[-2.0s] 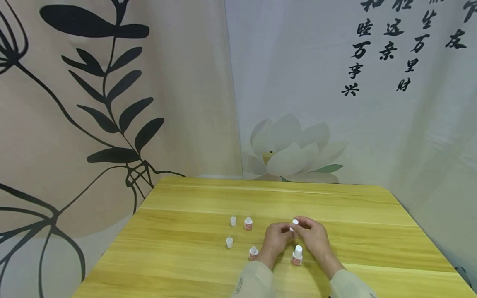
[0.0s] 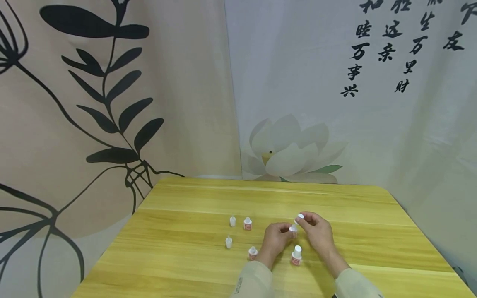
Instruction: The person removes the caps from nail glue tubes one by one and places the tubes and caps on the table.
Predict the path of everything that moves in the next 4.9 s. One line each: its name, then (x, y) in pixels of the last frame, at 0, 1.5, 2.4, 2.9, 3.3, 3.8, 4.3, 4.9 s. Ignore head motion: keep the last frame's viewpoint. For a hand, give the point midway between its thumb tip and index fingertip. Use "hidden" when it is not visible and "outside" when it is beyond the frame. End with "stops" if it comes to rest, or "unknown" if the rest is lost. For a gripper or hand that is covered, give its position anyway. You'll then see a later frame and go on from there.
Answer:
white nail glue cap with brush: (300, 218) (308, 219) (311, 220) stops
right hand: (294, 216) (303, 216) (307, 217) stops

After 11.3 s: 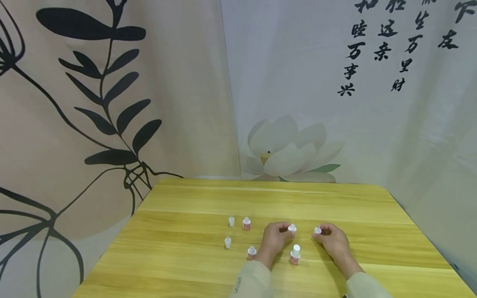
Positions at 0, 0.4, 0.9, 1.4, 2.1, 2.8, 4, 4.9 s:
left hand: (289, 229) (289, 230) (289, 231) (289, 232) (285, 228) (286, 226) (290, 240) (292, 246)
right hand: (312, 232) (312, 233) (313, 234) (313, 233) (316, 234) (318, 238) (290, 252) (289, 257)

